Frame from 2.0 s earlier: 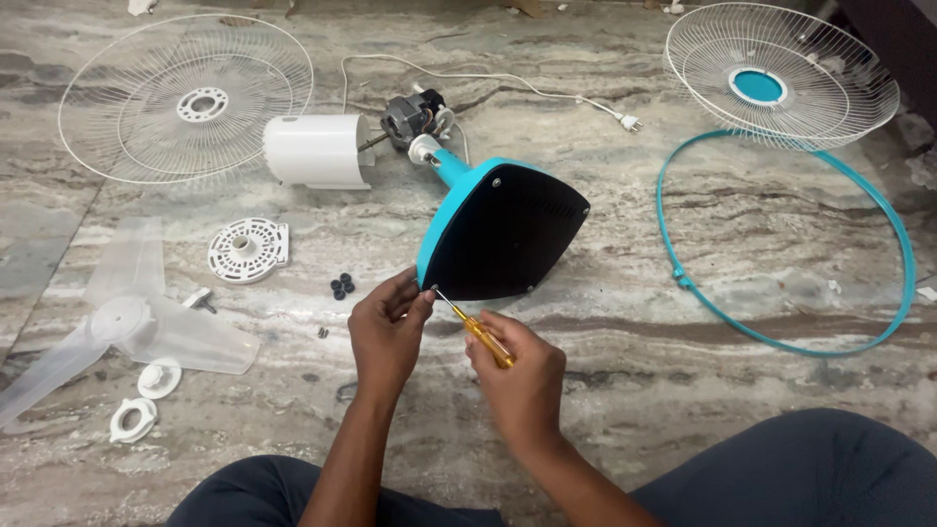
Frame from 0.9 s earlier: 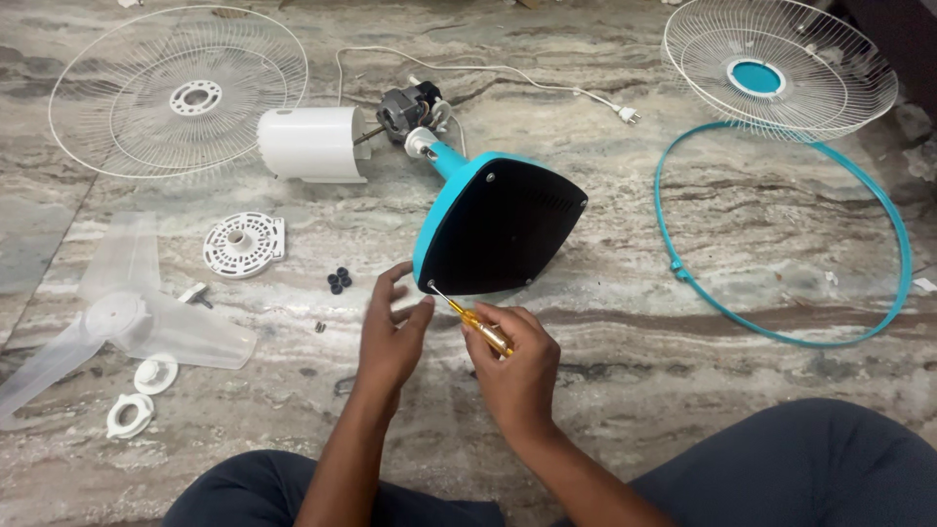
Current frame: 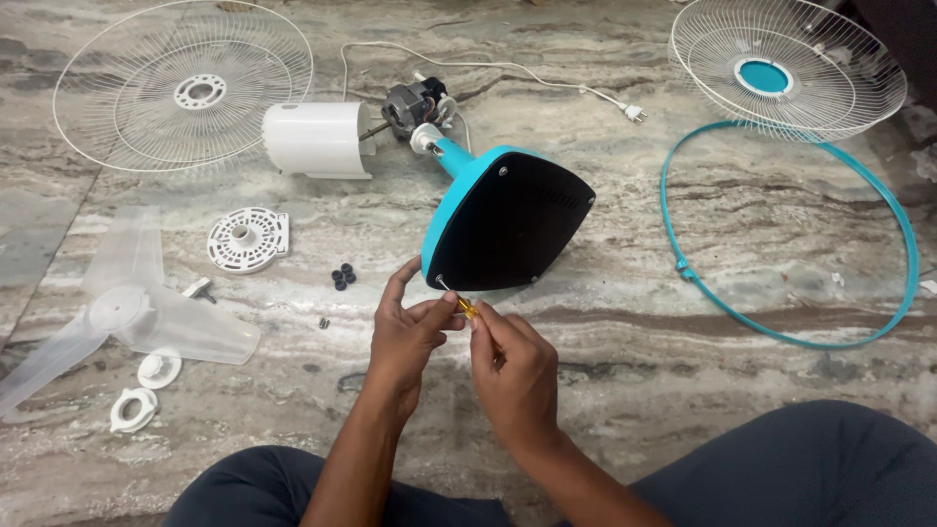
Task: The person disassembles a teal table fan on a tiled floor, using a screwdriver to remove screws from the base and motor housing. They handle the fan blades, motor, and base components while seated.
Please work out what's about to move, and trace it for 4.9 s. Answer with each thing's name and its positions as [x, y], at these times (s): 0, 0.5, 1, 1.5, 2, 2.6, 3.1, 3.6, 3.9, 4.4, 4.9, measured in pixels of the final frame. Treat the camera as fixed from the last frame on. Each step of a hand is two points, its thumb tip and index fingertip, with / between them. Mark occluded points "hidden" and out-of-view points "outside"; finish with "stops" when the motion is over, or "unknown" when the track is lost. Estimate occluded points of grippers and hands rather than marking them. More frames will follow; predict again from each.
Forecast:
yellow-handled screwdriver: [470, 310] [474, 320] [473, 316] [480, 316] [476, 324] [475, 323] [471, 336] [476, 341] [477, 343] [476, 345] [471, 350]
teal fan body with base and motor: [495, 205] [491, 206] [491, 206] [491, 205] [492, 206] [490, 213] [492, 219] stops
small silver screw: [439, 278] [433, 278] [432, 279] [433, 277] [434, 278] [431, 285] [436, 298] [445, 311] stops
left hand: [455, 296]/[425, 261] [457, 297]/[420, 260] [457, 296]/[422, 261] [458, 300]/[422, 260] [461, 299]/[422, 263] [446, 298]/[414, 267] [416, 286]/[427, 313] [433, 307]/[440, 324] [431, 309]/[417, 271] [423, 310]/[413, 284] [431, 304]/[414, 269]
right hand: [475, 324]/[478, 302] [459, 325]/[477, 295] [482, 318]/[477, 320] [479, 328]/[486, 308] [467, 329]/[476, 321] [472, 331]/[475, 312] [468, 346]/[473, 321] [472, 350]/[475, 328] [473, 351]/[476, 332] [472, 351]/[478, 338] [466, 356]/[474, 359]

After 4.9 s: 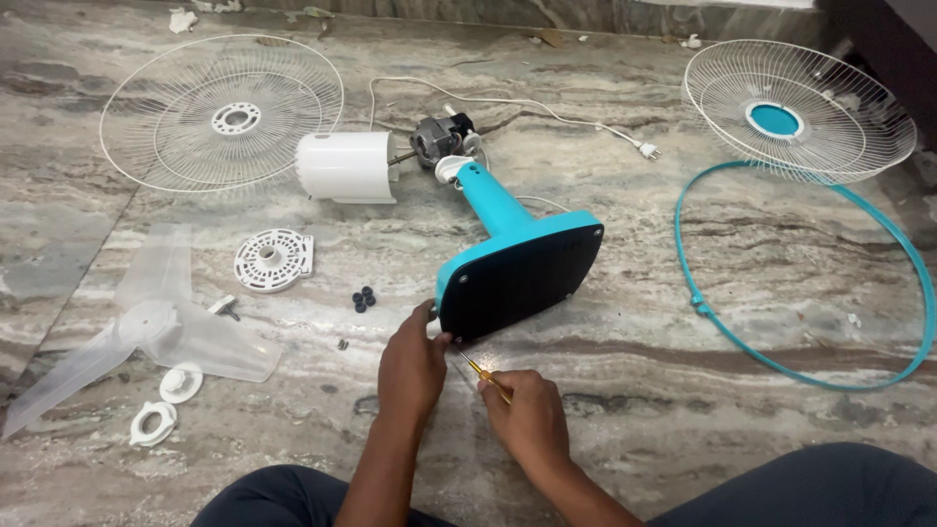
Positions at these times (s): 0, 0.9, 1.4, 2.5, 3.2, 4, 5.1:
yellow-handled screwdriver: [485, 376] [612, 280] [569, 306] [469, 382] [467, 384] [458, 383] [467, 386]
small silver screw: [457, 340] [441, 341] [441, 341] [442, 347] stops
left hand: [448, 329]/[432, 294] [422, 325]/[415, 303] [427, 341]/[407, 309] [428, 353]/[428, 327] [429, 354]/[429, 328] [450, 362]/[426, 328] [452, 364]/[428, 327]
right hand: [480, 383]/[487, 385] [592, 278]/[586, 274] [564, 317]/[558, 322] [475, 394]/[476, 384] [467, 402]/[476, 385] [471, 388]/[462, 415] [452, 396]/[473, 375]

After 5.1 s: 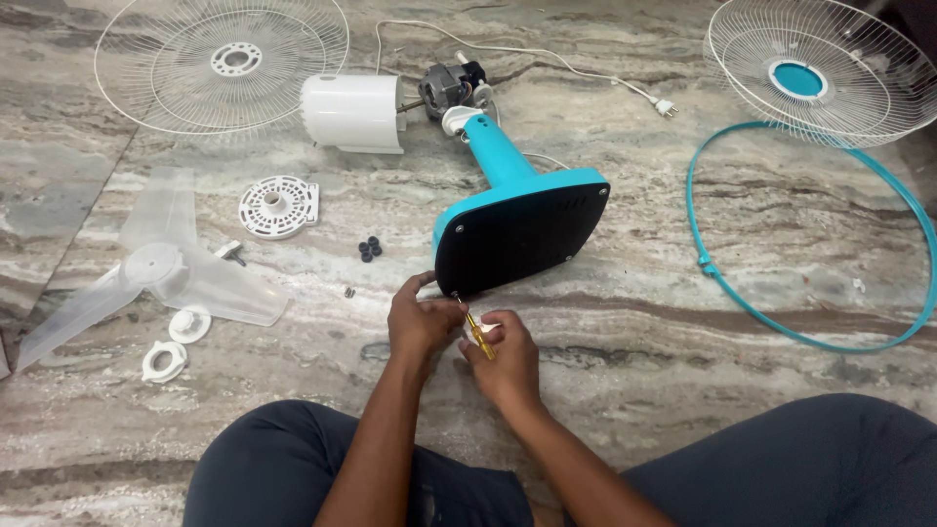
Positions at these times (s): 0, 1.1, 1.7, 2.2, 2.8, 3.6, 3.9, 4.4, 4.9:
yellow-handled screwdriver: [477, 332] [500, 324] [497, 321] [491, 319] [494, 317] [491, 307] [468, 312] [426, 341] [426, 321]
small silver screw: [455, 296] [458, 300] hidden hidden hidden [463, 311] [450, 316] [400, 333] [399, 318]
left hand: [464, 310]/[441, 274] [457, 296]/[439, 285] [458, 300]/[446, 298] [455, 296]/[455, 297] [451, 299]/[456, 299] [462, 314]/[463, 310] [447, 324]/[447, 319] [400, 336]/[402, 333] [395, 329]/[395, 315]
right hand: [463, 341]/[484, 322] [494, 331]/[495, 313] [492, 324]/[492, 313] [485, 325]/[484, 312] [504, 322]/[506, 294] [470, 312]/[468, 314] [453, 317]/[444, 328] [407, 333]/[404, 340] [403, 318]/[403, 321]

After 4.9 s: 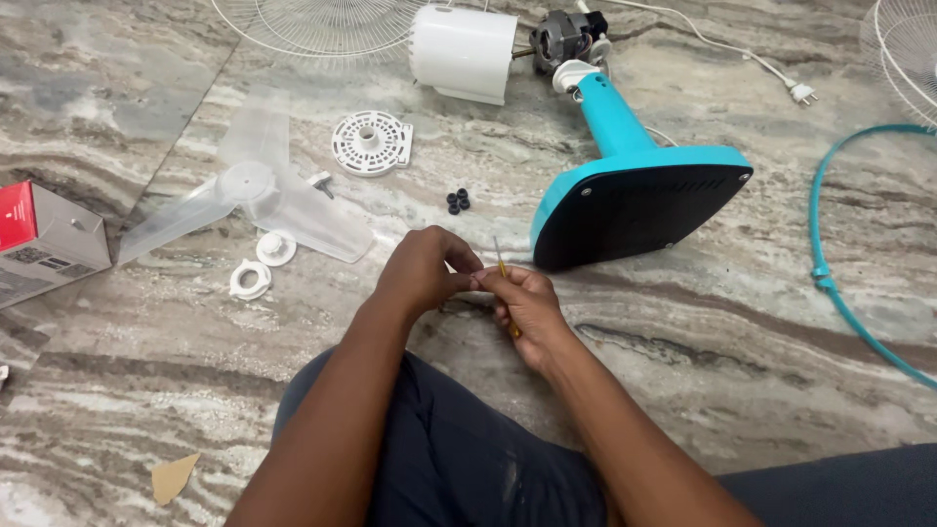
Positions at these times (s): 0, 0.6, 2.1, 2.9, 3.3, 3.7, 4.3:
yellow-handled screwdriver: [505, 284] [513, 283] [494, 283] [496, 286] [507, 283] [516, 289] [619, 233]
left hand: [474, 286]/[474, 272] [479, 282]/[475, 271] [462, 284]/[461, 280] [460, 288]/[454, 281] [458, 283]/[456, 280] [474, 248]/[473, 240] [568, 194]/[561, 156]
right hand: [482, 277]/[481, 280] [485, 278]/[487, 272] [477, 293]/[481, 284] [479, 294]/[485, 286] [484, 286]/[490, 280] [505, 309]/[499, 292] [634, 246]/[616, 239]

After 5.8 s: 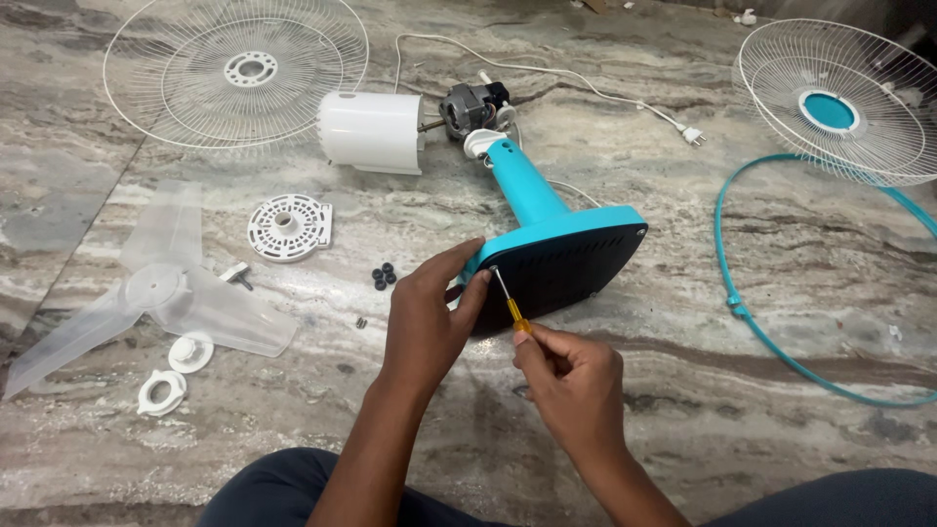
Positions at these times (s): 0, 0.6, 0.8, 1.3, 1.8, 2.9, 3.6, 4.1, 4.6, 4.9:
yellow-handled screwdriver: [517, 315] [528, 321] [522, 304] [529, 316] [530, 313] [524, 316] [529, 326] stops
right hand: [520, 336]/[517, 329] [523, 334]/[529, 322] [531, 317]/[521, 308] [522, 322]/[529, 300] [539, 319]/[540, 293] [544, 328]/[552, 287] [525, 334]/[529, 308] [530, 331]/[543, 298] [532, 333]/[543, 306] [537, 336]/[538, 311]

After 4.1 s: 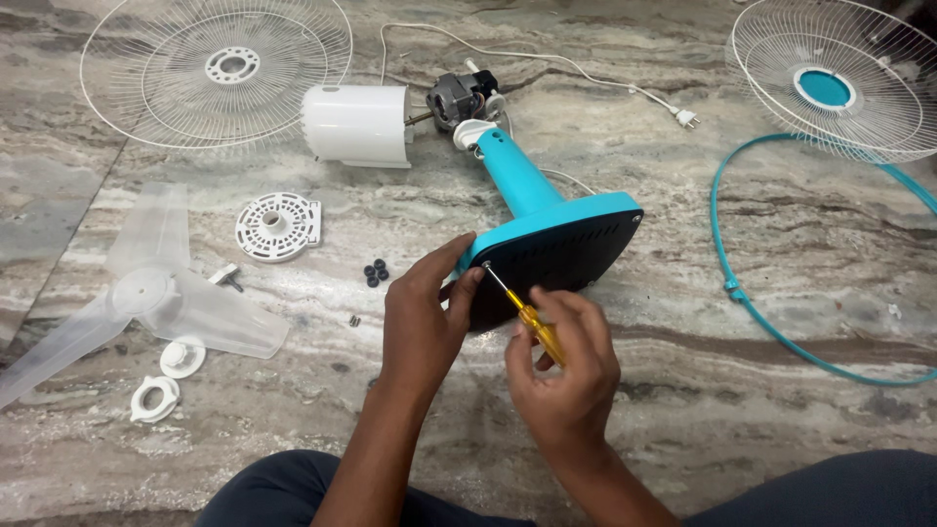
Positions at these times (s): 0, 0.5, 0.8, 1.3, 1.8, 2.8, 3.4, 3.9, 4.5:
yellow-handled screwdriver: [529, 318] [528, 316] [528, 318] [547, 312] [532, 318] [528, 316] [531, 310] [530, 312] [537, 286]
left hand: [480, 268]/[473, 231] [479, 267]/[472, 232] [479, 267]/[472, 231] [485, 280]/[485, 266] [484, 275]/[484, 260] [481, 268]/[476, 262] [477, 273]/[476, 263] [476, 269]/[474, 266] [471, 266]/[468, 251]
right hand: [523, 326]/[535, 292] [525, 327]/[534, 300] [530, 330]/[530, 305] [540, 320]/[548, 299] [525, 324]/[527, 303] [524, 325]/[526, 304] [523, 317]/[528, 293] [521, 323]/[525, 294] [508, 282]/[507, 269]

